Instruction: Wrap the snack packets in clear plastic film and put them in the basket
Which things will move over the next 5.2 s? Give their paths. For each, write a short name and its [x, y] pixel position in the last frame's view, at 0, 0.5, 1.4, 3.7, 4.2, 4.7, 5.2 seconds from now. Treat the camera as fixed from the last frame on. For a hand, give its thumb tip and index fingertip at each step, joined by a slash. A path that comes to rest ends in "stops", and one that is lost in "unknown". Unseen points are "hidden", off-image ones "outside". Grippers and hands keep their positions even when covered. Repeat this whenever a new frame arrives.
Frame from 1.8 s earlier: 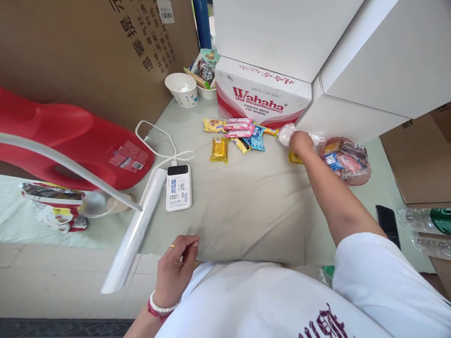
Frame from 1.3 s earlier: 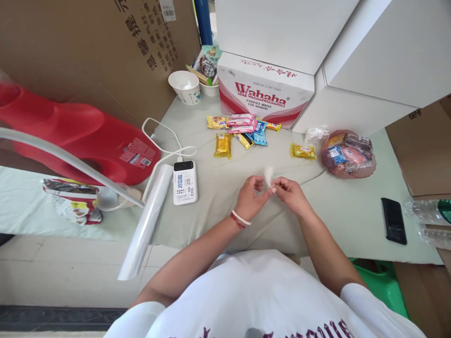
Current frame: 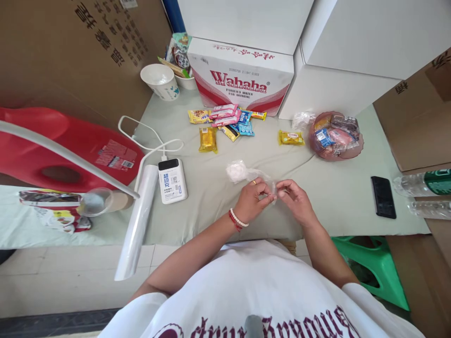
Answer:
clear plastic film sheet: [265, 181] [259, 185] [263, 191] [240, 193] [231, 194] [252, 185] [258, 187]
clear plastic film sheet: [236, 171] [236, 171] [236, 171] [236, 171] [262, 136] stops
left hand: [277, 196]/[270, 199] [263, 193]/[264, 197] [263, 194]/[263, 196] [213, 188]/[215, 195] [209, 192]/[213, 197] [226, 172]/[219, 173] [267, 203]/[261, 209]
right hand: [278, 191]/[277, 190] [268, 192]/[269, 192] [271, 191]/[266, 190] [280, 175]/[280, 170] [253, 140]/[257, 128] [268, 184]/[272, 185] [272, 179]/[273, 181]

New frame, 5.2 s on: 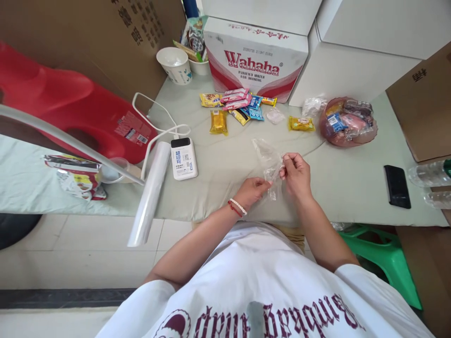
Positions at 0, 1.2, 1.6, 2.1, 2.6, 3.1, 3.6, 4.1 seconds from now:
clear plastic film sheet: [268, 164] [273, 157] [283, 165] [280, 157] [280, 158] [279, 171] [274, 174] [264, 172]
left hand: [277, 180]/[270, 188] [289, 181]/[282, 188] [269, 178]/[266, 187] [266, 174]/[265, 183] [270, 181]/[267, 178] [255, 180]/[250, 184] [256, 176]/[254, 177] [229, 157]/[231, 166]
right hand: [283, 154]/[283, 159] [288, 150]/[293, 153] [304, 150]/[307, 153] [281, 182]/[283, 174] [272, 180]/[274, 180] [300, 186]/[301, 188] [269, 169]/[268, 171] [294, 161]/[295, 165]

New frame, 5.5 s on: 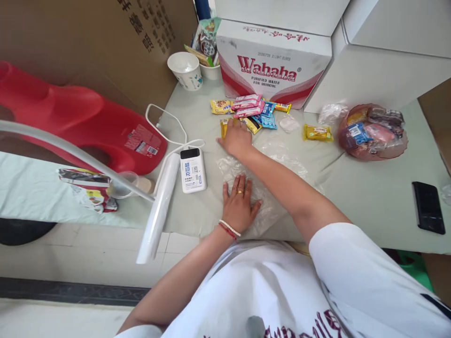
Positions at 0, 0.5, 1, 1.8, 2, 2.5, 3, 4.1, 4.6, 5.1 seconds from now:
clear plastic film sheet: [266, 186] [263, 188] [265, 191] [273, 182] [269, 173] [262, 170] [262, 170] [265, 181] [273, 179] [278, 176]
yellow snack packet: [225, 128] [268, 168] [266, 177] [268, 178] [268, 178] [268, 178] [268, 178] [267, 179] [269, 179] [277, 176]
left hand: [259, 200]/[251, 180] [262, 208]/[250, 187] [237, 197]/[238, 177] [247, 203]/[246, 205] [236, 183]/[233, 193] [235, 180]/[220, 165] [234, 178]/[229, 172] [236, 180]/[233, 177] [258, 180]/[255, 185] [269, 176]/[260, 166]
right hand: [221, 133]/[231, 118] [273, 179]/[272, 162] [276, 183]/[261, 171] [311, 197]/[302, 196] [300, 170]/[295, 169] [260, 151]/[255, 146] [268, 152]/[263, 148] [269, 192]/[262, 189] [271, 194]/[261, 193] [294, 174]/[296, 169]

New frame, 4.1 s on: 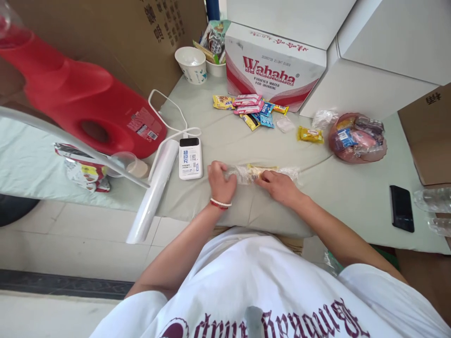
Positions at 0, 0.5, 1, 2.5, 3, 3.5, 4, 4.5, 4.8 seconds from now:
clear plastic film sheet: [259, 174] [267, 172] [271, 171] [352, 116] stops
clear plastic film sheet: [285, 124] [285, 124] [285, 124] [285, 124] [287, 122] [276, 180] [268, 186] stops
yellow snack packet: [261, 173] [263, 172] [270, 171] [350, 118] stops
left hand: [232, 171]/[229, 168] [253, 171]/[250, 176] [263, 170]/[255, 161] [235, 200]/[234, 193] [236, 197]/[239, 197] [267, 180]/[262, 186] [266, 184]/[262, 190] [271, 192]/[264, 194] [261, 188]/[254, 190]
right hand: [262, 184]/[256, 182] [264, 186]/[254, 185] [286, 170]/[288, 166] [359, 90]/[358, 116] [285, 126]/[285, 129] [288, 181]/[290, 183] [268, 193]/[267, 193] [272, 186]/[273, 181] [286, 176]/[284, 177]

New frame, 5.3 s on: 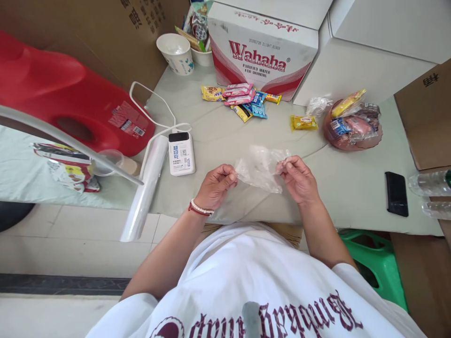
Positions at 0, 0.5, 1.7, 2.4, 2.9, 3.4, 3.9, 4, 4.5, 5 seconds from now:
clear plastic film sheet: [260, 168] [284, 168] [274, 166] [272, 166] [275, 178] [272, 171] [269, 164] [269, 165] [263, 173] [271, 176]
left hand: [237, 176]/[232, 179] [240, 195]/[235, 196] [260, 164]/[249, 168] [257, 158]/[252, 167] [274, 176]/[272, 179] [256, 158]/[248, 165] [263, 167]/[253, 169] [256, 160]/[249, 162] [240, 173]/[232, 174] [249, 155]/[246, 164]
right hand: [287, 164]/[285, 165] [327, 151]/[327, 154] [286, 166]/[286, 168] [292, 161]/[291, 165] [283, 158]/[282, 164] [294, 160]/[295, 166] [290, 156]/[292, 163] [293, 156]/[294, 163] [293, 160]/[294, 165] [300, 167]/[298, 172]

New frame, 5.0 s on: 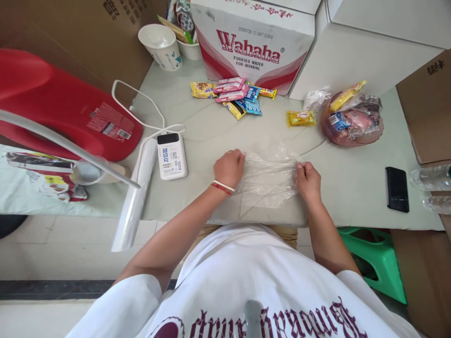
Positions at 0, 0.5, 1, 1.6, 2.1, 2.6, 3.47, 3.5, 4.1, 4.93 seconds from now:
clear plastic film sheet: [268, 175] [265, 173] [263, 167] [261, 175] [260, 173] [261, 160] [266, 161] [267, 162] [268, 170] [274, 166]
yellow snack packet: [301, 118] [301, 118] [293, 111] [305, 153] [260, 170] [265, 170] [269, 170] [269, 170] [265, 170] [275, 167]
left hand: [244, 154]/[242, 164] [242, 170]/[247, 172] [244, 168]/[246, 151] [235, 166]/[231, 151] [236, 212]/[240, 188] [232, 171]/[231, 175] [264, 173]/[272, 169] [264, 173]/[272, 168] [240, 162]/[233, 156] [264, 167]/[264, 153]
right hand: [298, 165]/[296, 170] [290, 155]/[292, 146] [287, 121]/[289, 107] [305, 149]/[301, 144] [265, 179]/[259, 162] [290, 184]/[285, 182] [263, 142]/[261, 142] [264, 143]/[262, 143] [274, 179]/[255, 174] [286, 166]/[285, 163]

